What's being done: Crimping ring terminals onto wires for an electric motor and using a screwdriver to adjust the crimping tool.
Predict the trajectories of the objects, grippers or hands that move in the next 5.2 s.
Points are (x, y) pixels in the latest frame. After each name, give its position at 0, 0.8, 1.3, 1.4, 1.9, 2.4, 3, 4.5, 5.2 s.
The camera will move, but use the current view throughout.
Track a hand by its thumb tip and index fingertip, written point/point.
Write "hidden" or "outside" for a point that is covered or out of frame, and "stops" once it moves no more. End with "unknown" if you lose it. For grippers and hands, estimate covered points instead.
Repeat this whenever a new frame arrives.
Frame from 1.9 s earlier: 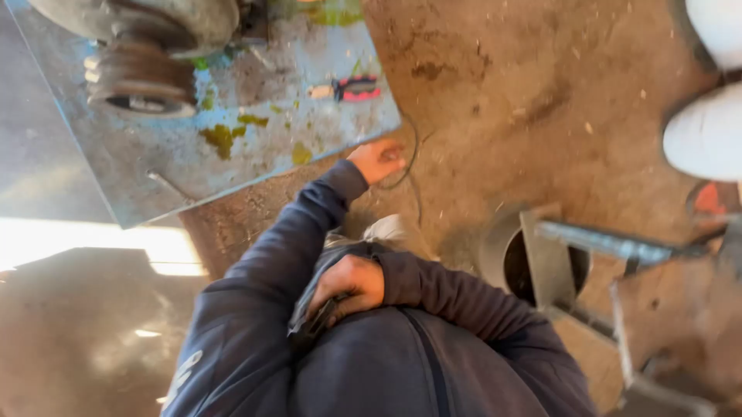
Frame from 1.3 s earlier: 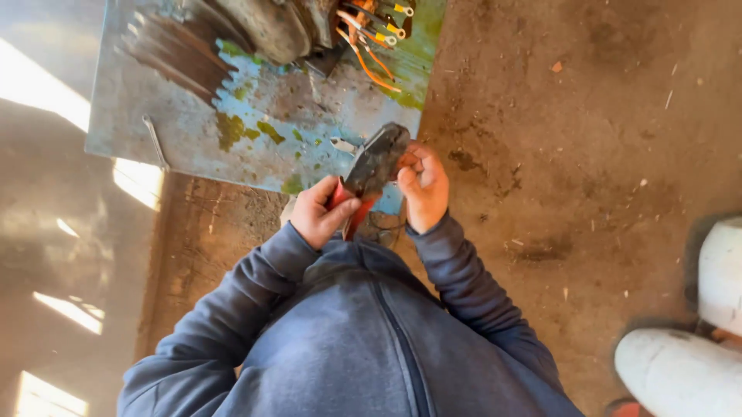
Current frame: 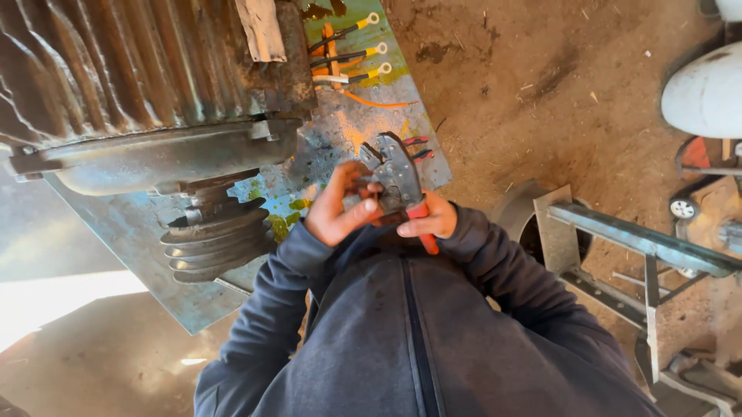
red-handled crimping tool: (401, 189) (402, 136) (401, 136) (402, 137) (395, 140) (395, 137) (397, 140) (406, 143) (405, 141)
left hand: (371, 204)/(366, 168) (388, 116)/(398, 104) (385, 116)/(395, 99) (385, 115)/(396, 99) (405, 115)/(392, 101) (409, 115)/(385, 83) (392, 102)/(384, 73) (373, 88)/(385, 69) (375, 85)/(387, 67)
right hand: (402, 240)/(374, 199) (394, 174)/(391, 150) (396, 174)/(390, 148) (398, 174)/(391, 146) (394, 200)/(393, 157) (402, 202)/(389, 169) (400, 201)/(399, 151) (414, 207)/(400, 184) (406, 202)/(399, 187)

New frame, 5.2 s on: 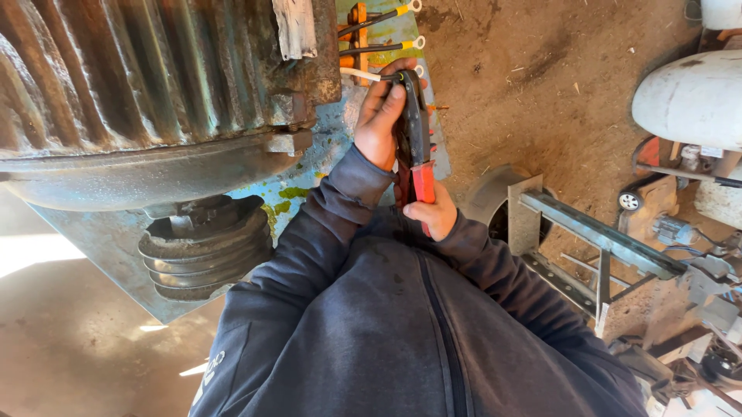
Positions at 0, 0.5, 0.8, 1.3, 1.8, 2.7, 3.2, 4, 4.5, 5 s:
red-handled crimping tool: (417, 148) (403, 145) (407, 144) (408, 144) (406, 139) (411, 145) (426, 139) (420, 138) (419, 143) (422, 132)
left hand: (397, 89)/(408, 62) (424, 188)/(413, 151) (429, 188)/(417, 162) (427, 192)/(418, 167) (424, 185)/(411, 171) (398, 172)/(402, 172) (417, 172)/(400, 160) (406, 170)/(394, 158) (406, 179)/(394, 157) (408, 182)/(394, 137)
right hand: (408, 210)/(400, 190) (394, 205)/(390, 183) (394, 200)/(392, 184) (393, 204)/(391, 182) (398, 217)/(390, 199) (401, 220)/(389, 208) (428, 208)/(416, 186) (422, 208)/(419, 199) (414, 195)/(417, 166) (449, 180)/(419, 151)

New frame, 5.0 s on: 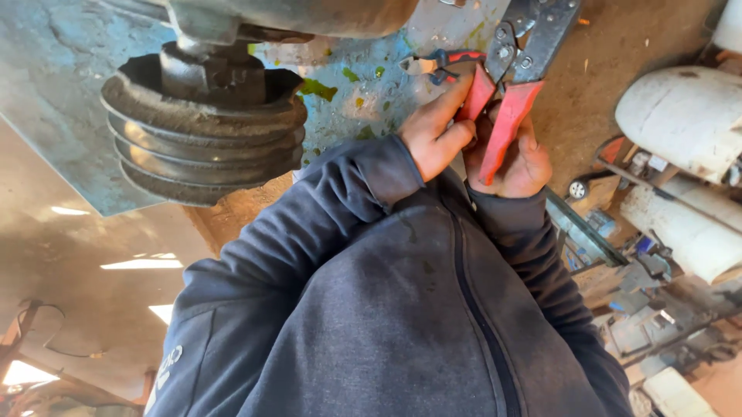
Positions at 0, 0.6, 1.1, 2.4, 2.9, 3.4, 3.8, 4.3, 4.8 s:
red-handled crimping tool: (515, 75) (510, 80) (519, 60) (554, 89) (559, 30) (670, 62) outside outside outside
left hand: (468, 131)/(470, 72) (464, 133)/(467, 69) (471, 121)/(472, 60) (442, 11)/(459, 3) unknown
right hand: (531, 141)/(499, 98) (525, 133)/(514, 83) (510, 116)/(493, 73) (467, 15)/outside (453, 32)/outside (462, 65)/(466, 66) (458, 71)/(453, 70) (471, 84)/(477, 78) (469, 83)/(470, 71)

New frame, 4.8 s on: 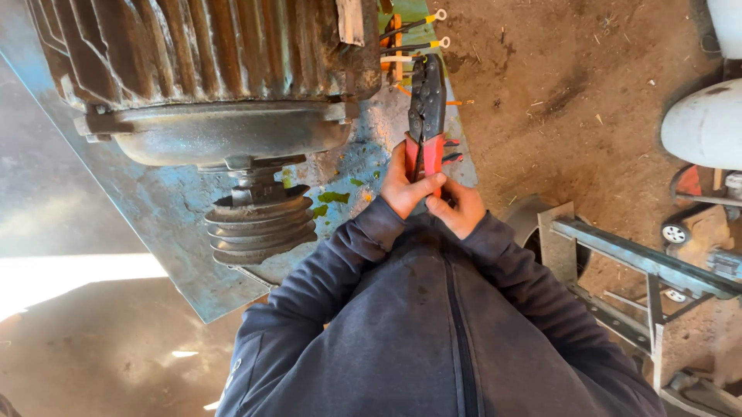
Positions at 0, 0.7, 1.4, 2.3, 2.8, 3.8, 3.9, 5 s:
red-handled crimping tool: (425, 130) (453, 115) (508, 138) stops
red and black screwdriver: hidden hidden hidden hidden hidden (223, 386) (223, 386) (227, 253)
left hand: (440, 177)/(426, 140) (442, 152)/(414, 124) (445, 213)/(414, 207) (373, 313)/(364, 314) (384, 312)/(378, 311) (332, 290)/(323, 287) (329, 296)/(321, 293) (325, 268)/(314, 263)
right hand: (429, 203)/(432, 194) (432, 191)/(430, 181) (432, 184)/(427, 177) (394, 278)/(385, 272) (358, 294)/(347, 283) (295, 311)/(278, 303) (294, 309)/(278, 301) (237, 252)/(231, 243)

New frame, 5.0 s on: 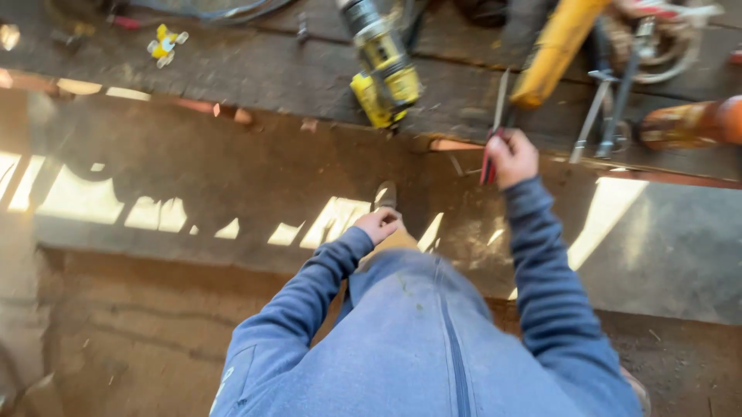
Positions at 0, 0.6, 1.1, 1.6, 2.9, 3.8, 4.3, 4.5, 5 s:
red-handled crimping tool: (645, 385) (645, 385) (645, 385) (645, 385) (645, 385) outside outside outside outside
red and black screwdriver: (494, 133) (541, 235) (576, 222) (576, 222) hidden hidden hidden hidden hidden
olive-green-handled screwdriver: hidden outside (466, 20) (487, 85) outside outside outside outside outside
left hand: (395, 226)/(394, 219) (407, 58)/(410, 49) outside (447, 87)/(466, 67) outside outside outside outside outside
right hand: (492, 141)/(493, 140) (537, 236)/(539, 239) (588, 283)/(596, 286) (468, 322)/(471, 318) outside outside outside outside outside

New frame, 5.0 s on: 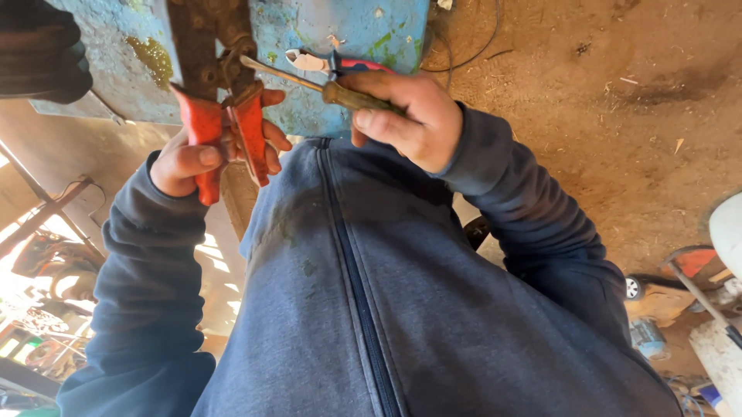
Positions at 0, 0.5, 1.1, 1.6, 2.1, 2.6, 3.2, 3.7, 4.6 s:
red-handled crimping tool: (218, 81) (230, 90) (243, 90) (228, 84) (227, 47) outside outside outside outside
olive-green-handled screwdriver: (336, 94) (317, 113) (304, 120) (313, 118) (302, 92) (286, 109) (264, 76) (283, 87) (273, 75)
left hand: (222, 163)/(275, 94) (240, 149)/(276, 88) (251, 141)/(279, 93) (229, 135)/(268, 73) (236, 138)/(258, 70) (221, 133)/(260, 62) (222, 119)/(250, 66) (234, 137)/(261, 72) (226, 128)/(257, 54)
right hand: (361, 119)/(336, 92) (337, 134)/(322, 106) (344, 138)/(319, 101) (333, 148)/(329, 115) (303, 109)/(315, 82) (301, 119)/(299, 123) (276, 109)/(275, 67) (274, 100)/(290, 84) (274, 92)/(291, 82)

